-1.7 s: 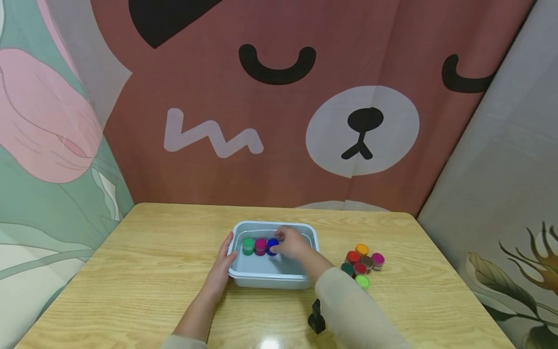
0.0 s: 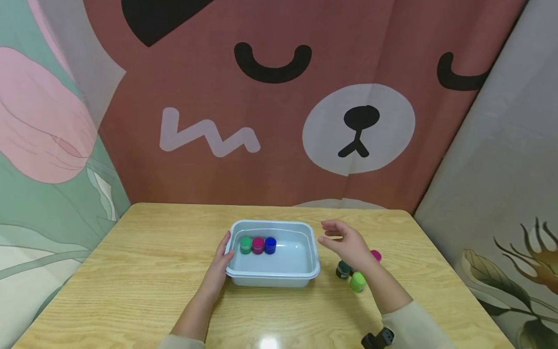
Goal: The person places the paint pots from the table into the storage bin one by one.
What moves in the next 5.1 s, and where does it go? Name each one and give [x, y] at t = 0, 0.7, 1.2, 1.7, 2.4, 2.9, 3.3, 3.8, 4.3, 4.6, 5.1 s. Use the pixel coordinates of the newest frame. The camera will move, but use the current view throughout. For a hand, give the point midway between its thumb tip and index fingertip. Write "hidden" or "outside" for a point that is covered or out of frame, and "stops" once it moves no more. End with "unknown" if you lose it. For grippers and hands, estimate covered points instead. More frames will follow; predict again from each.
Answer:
lime green paint pot: [357, 282] [357, 282] [357, 282] [358, 282] [357, 282] [356, 283] [356, 282] [352, 276] [344, 260] [338, 252] [322, 240]
right hand: [322, 231] [349, 252] [356, 267] [359, 274] [358, 280] [356, 282] [355, 280] [351, 271] [344, 258] [336, 249] [320, 237]

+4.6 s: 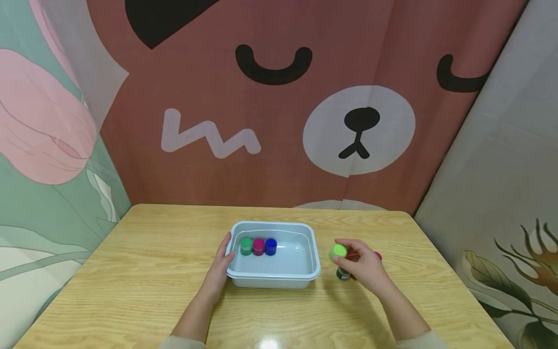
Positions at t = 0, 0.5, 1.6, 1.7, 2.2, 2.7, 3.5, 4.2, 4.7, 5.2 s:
lime green paint pot: [338, 253] [323, 241] [290, 231] [289, 231] [285, 236] [283, 241] [282, 245] stops
right hand: [337, 250] [321, 238] [288, 231] [287, 231] [283, 237] [282, 244] [283, 249] [286, 239] [294, 232] [314, 229]

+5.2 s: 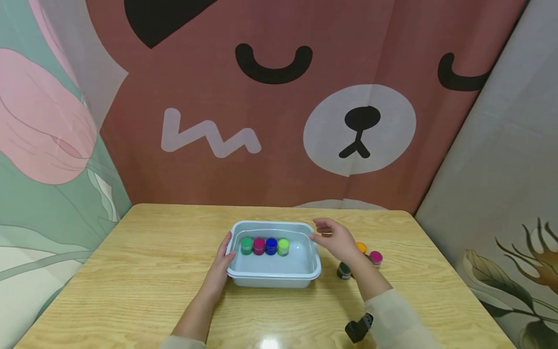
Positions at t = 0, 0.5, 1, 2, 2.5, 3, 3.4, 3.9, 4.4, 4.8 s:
magenta paint pot: [376, 259] hidden hidden [376, 259] [377, 259] [381, 254] [379, 245] [361, 239] [339, 236] [319, 233]
right hand: [315, 229] [346, 232] [370, 242] [378, 253] [377, 255] [383, 250] [381, 242] [362, 235] [338, 231] [318, 230]

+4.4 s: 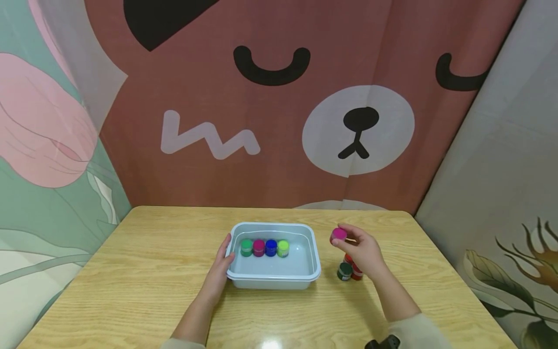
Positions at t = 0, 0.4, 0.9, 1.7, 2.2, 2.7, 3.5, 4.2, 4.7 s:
magenta paint pot: [338, 237] [318, 234] [291, 235] [258, 244] [252, 249] [248, 255] [244, 259] stops
right hand: [338, 232] [317, 231] [289, 233] [256, 244] [249, 249] [246, 258] [243, 261] [245, 257] [255, 251]

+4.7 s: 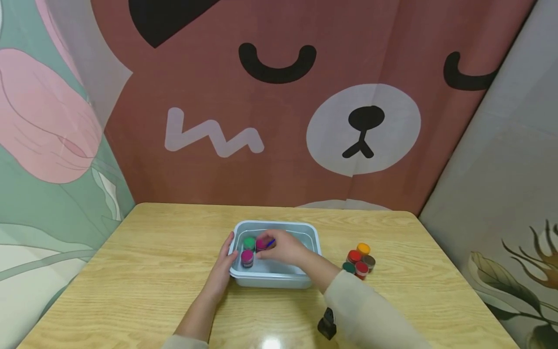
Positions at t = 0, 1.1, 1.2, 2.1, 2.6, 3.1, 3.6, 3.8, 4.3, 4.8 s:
right hand: [258, 249] [308, 235] [313, 234] [360, 241] [373, 251] [374, 260] [372, 262] [372, 262] [372, 263] [379, 260]

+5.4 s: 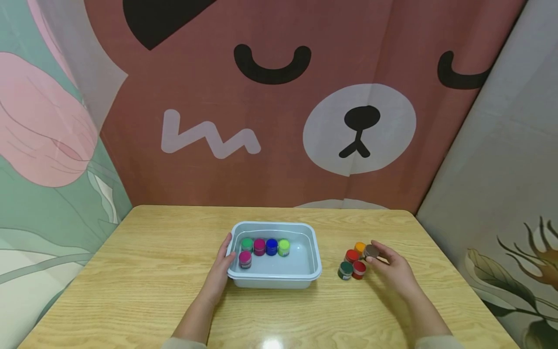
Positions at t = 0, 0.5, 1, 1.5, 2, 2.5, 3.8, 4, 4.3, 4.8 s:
brown paint pot: [371, 252] [362, 249] [350, 247] [334, 242] [316, 238] [298, 238] [266, 247] [263, 250] [262, 253] [260, 257]
right hand: [372, 248] [363, 245] [350, 244] [334, 240] [315, 237] [298, 238] [263, 249] [262, 253] [260, 256] [259, 260]

